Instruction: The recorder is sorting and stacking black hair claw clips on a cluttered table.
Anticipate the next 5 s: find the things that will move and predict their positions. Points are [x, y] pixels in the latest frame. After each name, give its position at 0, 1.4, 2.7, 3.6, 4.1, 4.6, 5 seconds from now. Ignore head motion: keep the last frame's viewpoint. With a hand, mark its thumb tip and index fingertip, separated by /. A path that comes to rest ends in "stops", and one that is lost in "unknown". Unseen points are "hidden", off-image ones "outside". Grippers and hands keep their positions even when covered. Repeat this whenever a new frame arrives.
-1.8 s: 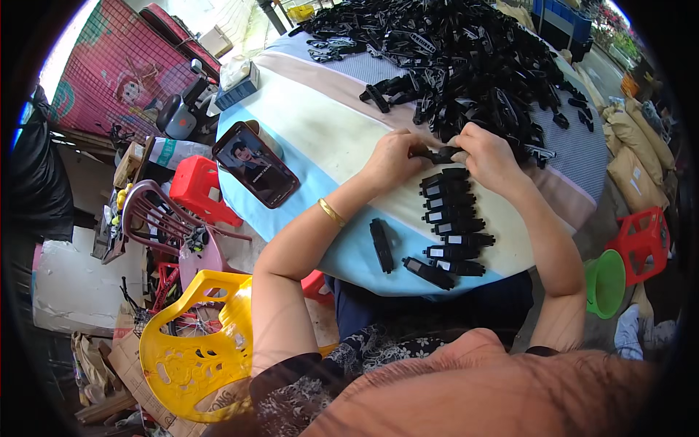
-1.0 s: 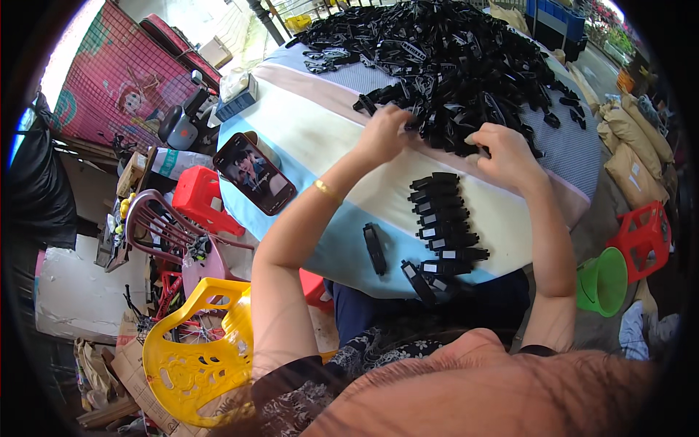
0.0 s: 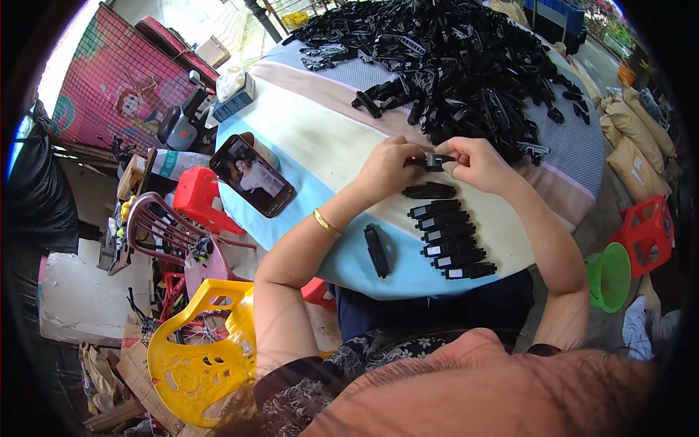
black hair clip: [428, 162] [445, 198] stops
black hair clip: hidden [418, 112] [436, 171] [430, 196] stops
black hair clip: hidden hidden hidden [406, 131] [429, 166] [434, 170] [428, 185]
left hand: [415, 171]/[419, 157] [414, 117]/[405, 108] [419, 179]/[415, 168] [401, 148]/[389, 131] [413, 177]/[412, 162] [421, 181]/[420, 170] [391, 109]/[373, 89]
right hand: [451, 173]/[439, 159] [469, 136]/[464, 117] [463, 170]/[452, 164] [457, 134]/[459, 116] [448, 167]/[442, 154] [452, 170]/[444, 163] [464, 140]/[459, 121]

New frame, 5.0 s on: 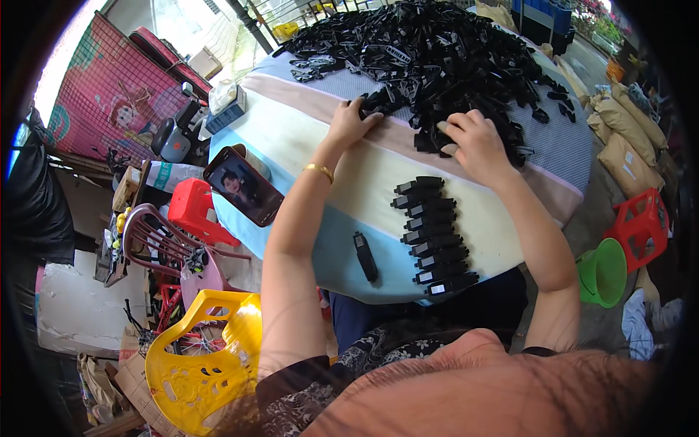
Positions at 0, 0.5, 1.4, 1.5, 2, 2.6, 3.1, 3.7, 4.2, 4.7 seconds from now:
black hair clip: [360, 110] [392, 146] [397, 164] [395, 159] [416, 167] [421, 179] [432, 205] stops
black hair clip: hidden hidden hidden hidden hidden hidden [398, 130] [406, 172] [427, 184] [426, 186]
left hand: [379, 117]/[361, 99] [391, 161]/[385, 137] [399, 157]/[400, 147] [390, 159]/[399, 146] [408, 177]/[408, 163] [410, 176]/[411, 165] [392, 140]/[396, 127] [406, 179]/[406, 164] [408, 191]/[407, 178] [416, 193]/[411, 183]
right hand: [450, 145]/[444, 127] [461, 140]/[450, 129] [431, 150]/[425, 137] [435, 144]/[428, 131] [441, 168]/[433, 158] [439, 165]/[436, 158] [433, 148]/[419, 141] [432, 145]/[423, 130] [450, 185]/[446, 176] [445, 181]/[437, 178]

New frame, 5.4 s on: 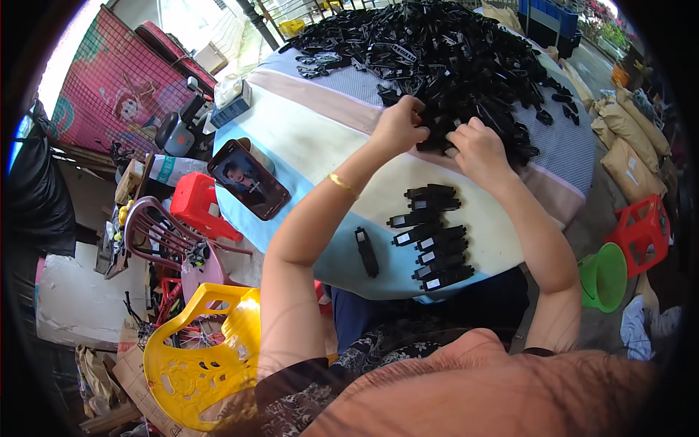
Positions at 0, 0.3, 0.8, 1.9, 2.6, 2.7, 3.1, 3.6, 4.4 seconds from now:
black hair clip: [422, 118] [390, 155] [400, 172] [417, 177] [438, 211] stops
left hand: [425, 134]/[418, 109] [386, 150]/[392, 141] [384, 172]/[394, 150] [408, 187]/[407, 175] [432, 175]/[432, 165] [424, 163]/[424, 162] [404, 194]/[407, 174] [403, 187]/[403, 170] [403, 190]/[398, 177]
right hand: [454, 150]/[451, 140] [450, 145]/[446, 133] [444, 188]/[434, 182] [438, 176]/[432, 173] [453, 173]/[449, 160] [438, 174]/[431, 163] [420, 158]/[409, 147] [429, 154]/[421, 152] [431, 177]/[425, 174]

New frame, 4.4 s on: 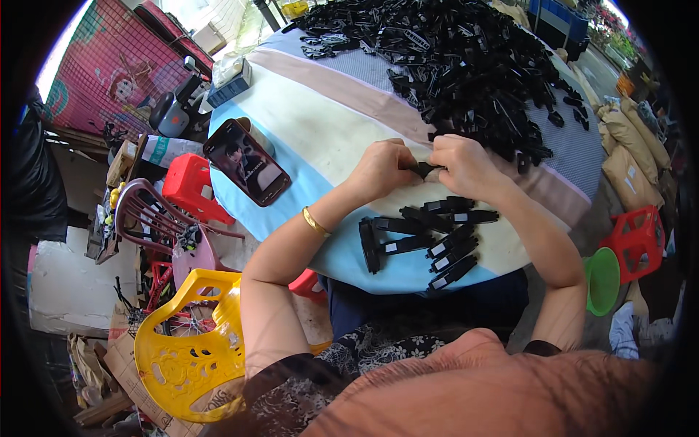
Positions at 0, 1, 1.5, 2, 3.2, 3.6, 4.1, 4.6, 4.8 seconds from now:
black hair clip: [424, 169] [430, 193] stops
black hair clip: hidden [407, 152] [411, 155] [425, 163] [433, 181] stops
black hair clip: hidden hidden hidden hidden hidden [413, 87] [430, 151] [439, 153] [434, 157]
left hand: [411, 181]/[407, 167] [409, 155]/[391, 154] [398, 161]/[410, 148] unknown
right hand: [441, 170]/[435, 166] [447, 137]/[439, 127] [446, 169]/[444, 151] [443, 157]/[436, 148] [448, 141]/[442, 130] [451, 146]/[439, 140] [438, 147]/[432, 144] [454, 154]/[443, 146] [440, 160]/[435, 152]

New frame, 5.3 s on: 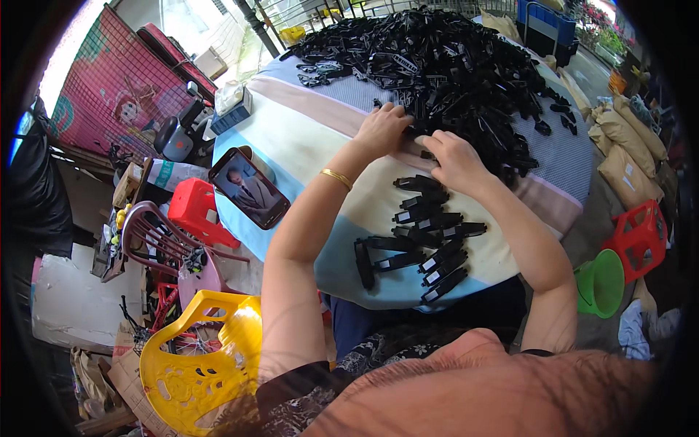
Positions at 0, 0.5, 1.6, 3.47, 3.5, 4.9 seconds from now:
black hair clip: [408, 129] [413, 164] [420, 197] stops
black hair clip: hidden hidden [377, 107] [428, 178] [428, 178] [427, 192]
left hand: [394, 135]/[406, 123] [403, 169]/[402, 157] [387, 114]/[366, 111] [403, 185]/[408, 171] [403, 185]/[408, 172] [397, 155]/[404, 158]
right hand: [436, 161]/[425, 148] [433, 169]/[428, 155] [458, 164]/[457, 161] [453, 176]/[443, 169] [454, 176]/[443, 169] [454, 166]/[448, 159]

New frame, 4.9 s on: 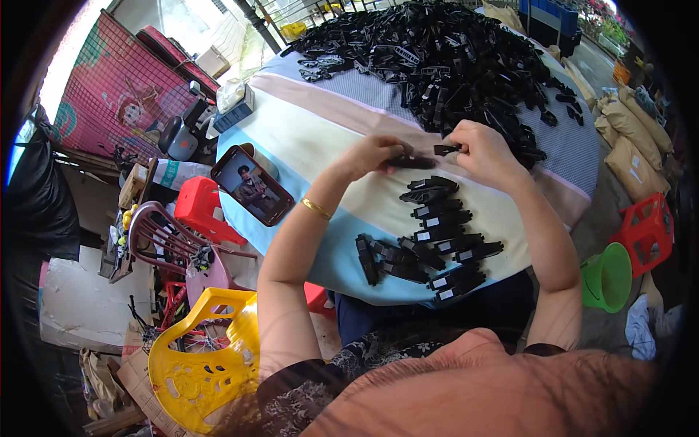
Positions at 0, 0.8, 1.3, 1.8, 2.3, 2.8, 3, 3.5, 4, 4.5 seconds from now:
black hair clip: [411, 162] [425, 170] [433, 189] stops
black hair clip: hidden hidden [419, 111] [411, 132] [423, 174] [430, 163] [422, 161] [432, 163] [441, 182] [435, 184]
left hand: [401, 149]/[409, 152] [420, 178]/[416, 166] [415, 119]/[414, 116] [407, 140]/[410, 133] [420, 180]/[424, 168] [415, 172]/[418, 160] [413, 170]/[416, 158] [413, 170]/[414, 161] [422, 187]/[420, 178] [413, 128]/[410, 108]
right hand: [459, 159]/[454, 151] [449, 168]/[446, 165] [457, 145]/[453, 136] [459, 141]/[449, 126] [450, 148]/[442, 142] [449, 168]/[442, 155] [443, 162]/[432, 149] [460, 158]/[445, 152] [453, 162]/[446, 158] [463, 152]/[457, 141]

